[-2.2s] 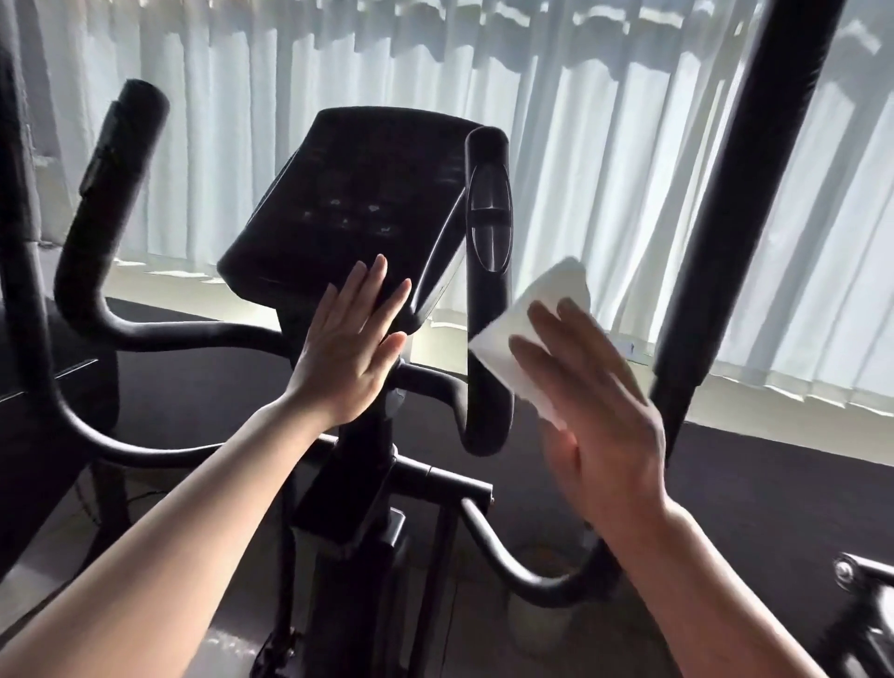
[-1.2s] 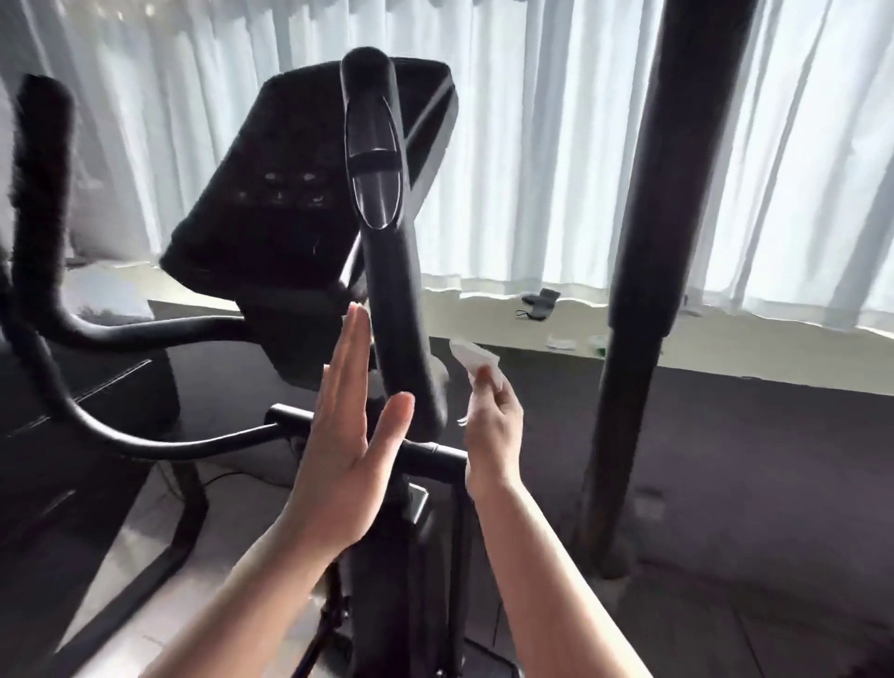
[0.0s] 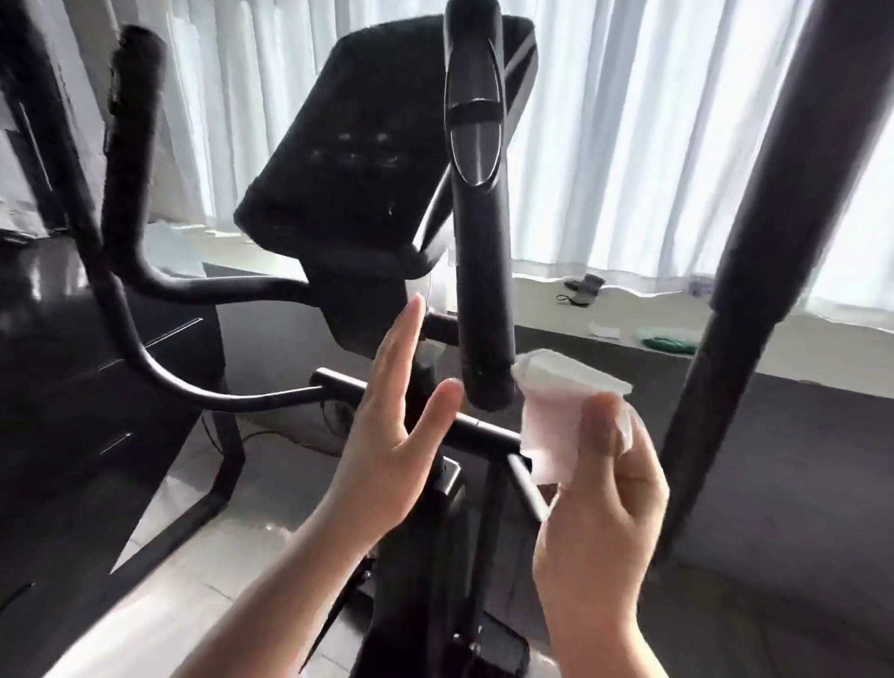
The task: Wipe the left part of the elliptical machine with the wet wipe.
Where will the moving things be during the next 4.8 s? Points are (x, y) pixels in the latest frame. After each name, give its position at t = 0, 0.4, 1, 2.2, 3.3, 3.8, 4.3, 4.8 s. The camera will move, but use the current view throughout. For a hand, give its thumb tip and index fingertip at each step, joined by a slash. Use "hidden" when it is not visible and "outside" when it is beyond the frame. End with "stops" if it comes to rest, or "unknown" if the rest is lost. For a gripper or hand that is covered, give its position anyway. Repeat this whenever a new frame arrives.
white wet wipe: (566, 410) (349, 479) (467, 336) (443, 347) (381, 414) (677, 238) outside hidden
left hand: (463, 379)/(421, 288) (353, 433)/(337, 459) (479, 348)/(495, 328) (458, 343)/(490, 341) (345, 374)/(379, 337) (424, 237)/(451, 196) (570, 32)/outside outside
right hand: (600, 394)/(548, 408) (361, 447)/(369, 436) (423, 348)/(457, 335) (423, 339)/(445, 334) (401, 347)/(412, 287) (660, 214)/(683, 154) outside outside

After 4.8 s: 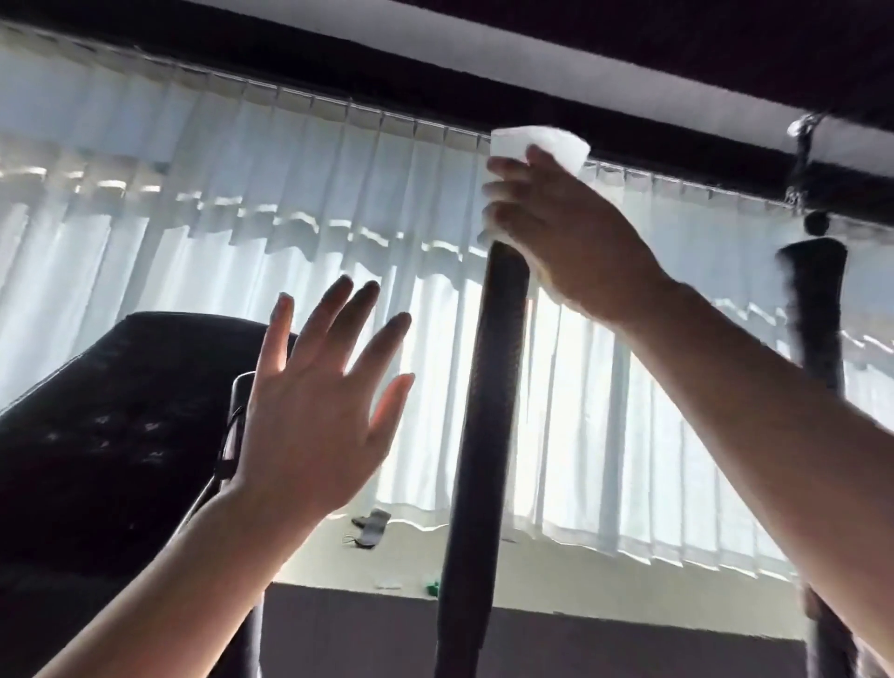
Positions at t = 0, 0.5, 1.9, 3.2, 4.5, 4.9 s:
white wet wipe: (536, 157) (496, 234) (528, 163) (464, 649) (433, 644) outside
left hand: (401, 367)/(391, 319) (368, 386)/(351, 332) (502, 336)/(503, 281) outside outside outside
right hand: (501, 223)/(497, 224) (492, 287)/(500, 304) (543, 199)/(525, 168) outside/(429, 666) outside/(400, 672) outside

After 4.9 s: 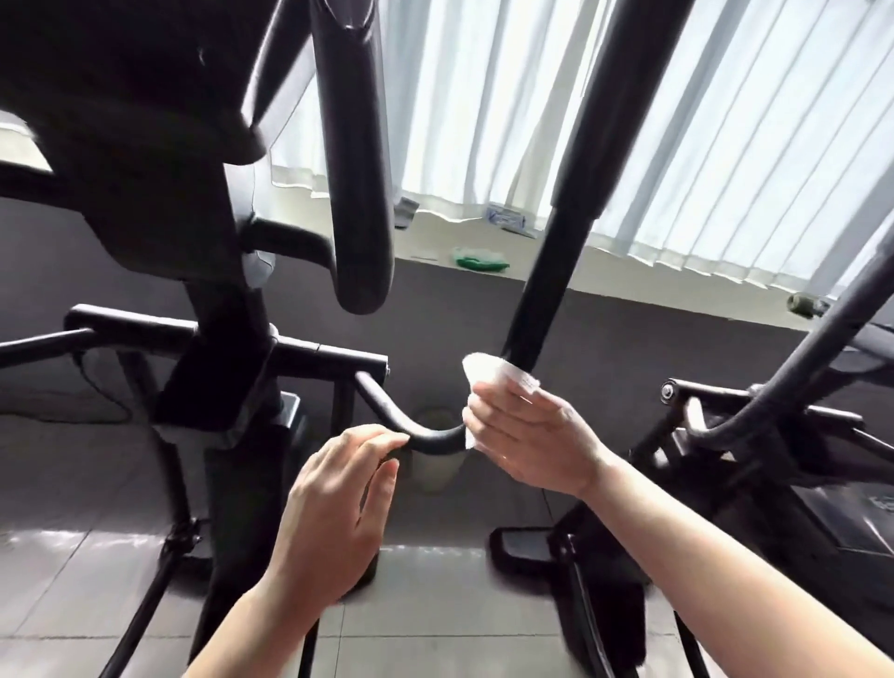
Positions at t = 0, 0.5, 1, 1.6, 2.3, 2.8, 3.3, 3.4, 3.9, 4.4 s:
white wet wipe: (492, 389) (527, 313) (500, 369) (408, 412) (411, 423) (414, 420) (503, 382) (512, 345) (549, 235) (492, 470)
left hand: (391, 463)/(407, 438) (454, 487)/(454, 441) (406, 470)/(405, 434) (247, 462)/(226, 410) (255, 466)/(226, 410) (254, 460)/(220, 408) (368, 487)/(359, 430) (376, 476)/(369, 420) (399, 452)/(396, 396) (455, 486)/(445, 436)
right hand: (481, 426)/(478, 401) (520, 347)/(500, 333) (517, 389)/(489, 390) (390, 428)/(389, 418) (415, 431)/(403, 417) (397, 456)/(405, 430) (500, 400)/(506, 395) (527, 362)/(514, 361) (561, 273)/(538, 248) (504, 482)/(481, 478)

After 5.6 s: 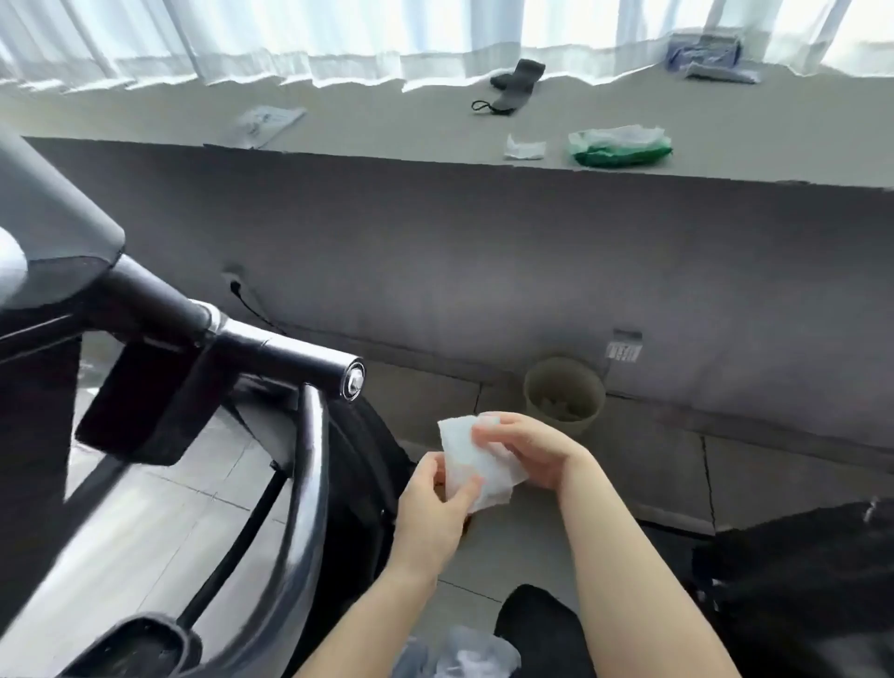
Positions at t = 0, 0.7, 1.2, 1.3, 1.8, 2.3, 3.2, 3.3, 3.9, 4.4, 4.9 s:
white wet wipe: (478, 459) (321, 288) (267, 376) (254, 388) hidden hidden hidden hidden hidden hidden hidden
left hand: (477, 474)/(473, 471) (324, 279)/(313, 298) (270, 373)/(242, 390) (247, 390)/(211, 416) unknown
right hand: (469, 432)/(473, 438) (311, 274)/(293, 287) (244, 371)/(228, 410) (215, 389)/(199, 422) unknown

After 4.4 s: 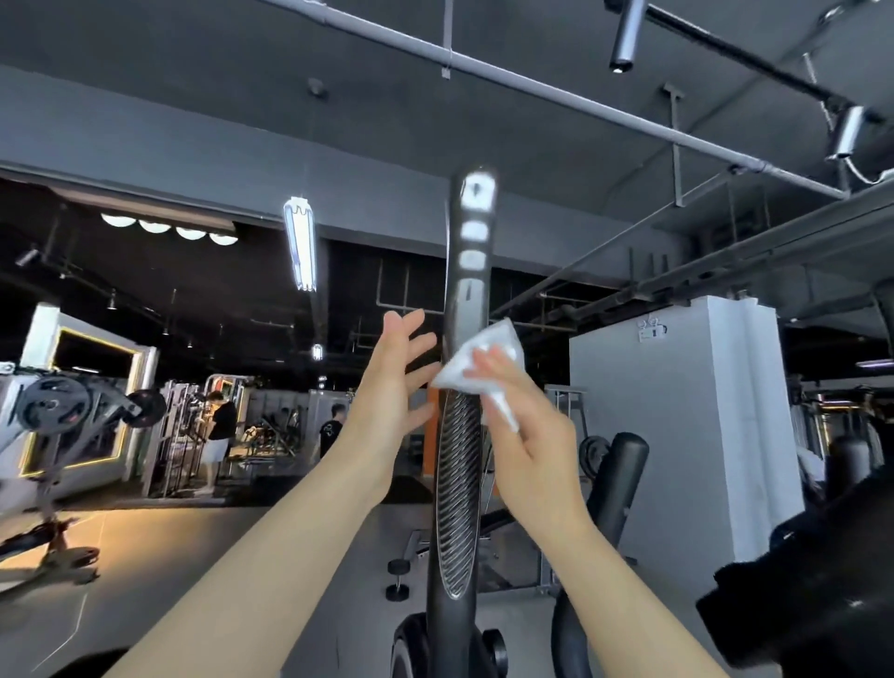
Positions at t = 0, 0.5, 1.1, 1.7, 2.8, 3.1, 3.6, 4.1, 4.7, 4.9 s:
white wet wipe: (482, 363) (468, 410) (453, 468) (449, 494) outside outside outside outside outside outside
left hand: (397, 308)/(432, 304) (403, 396)/(439, 374) (343, 519)/(390, 493) (327, 609)/(383, 569) outside outside outside outside outside outside
right hand: (485, 392)/(460, 367) (467, 459)/(461, 402) (466, 495)/(431, 449) (459, 500)/(435, 483) outside/(444, 656) outside outside outside outside outside

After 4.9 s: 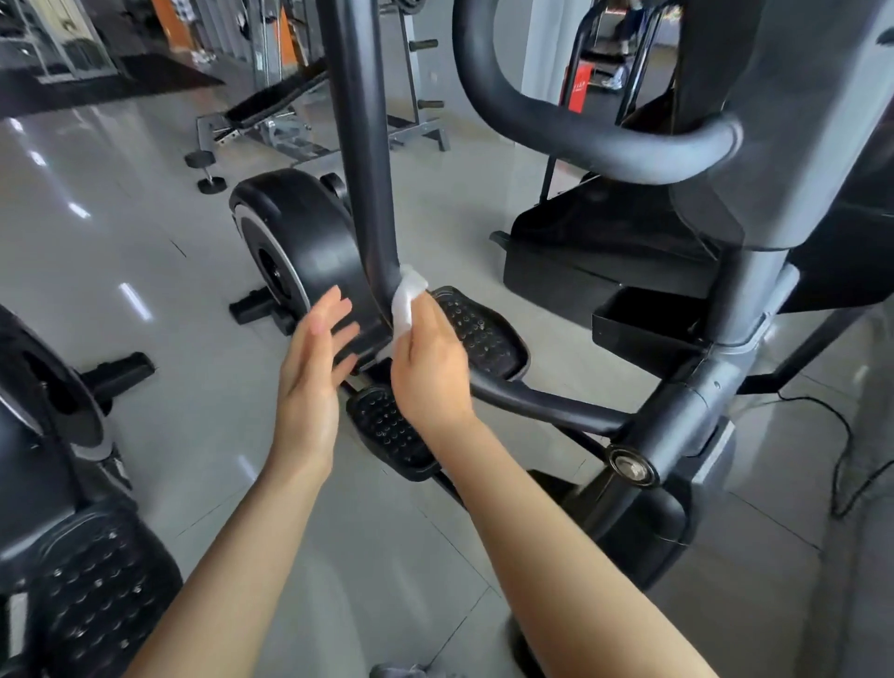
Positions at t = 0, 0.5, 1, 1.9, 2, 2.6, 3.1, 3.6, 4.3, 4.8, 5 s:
white wet wipe: (407, 298) (608, 419) (631, 418) (633, 454) (670, 413) (718, 124) (532, 90) (719, 135) (694, 120) (511, 49) outside
left hand: (316, 314)/(338, 285) (496, 415)/(503, 392) (551, 416)/(550, 393) (566, 419)/(567, 378) (566, 380)/(570, 337) (456, 145)/(453, 72) (463, 161)/(449, 103) (594, 185)/(579, 117) (578, 156)/(573, 119) outside outside
right hand: (412, 329)/(402, 314) (622, 411)/(596, 386) (642, 407)/(629, 412) (655, 472)/(627, 469) (698, 427)/(665, 413) (718, 138)/(695, 145) (572, 76)/(542, 102) (771, 139)/(716, 143) (717, 127)/(707, 130) (542, 99)/(530, 73) outside

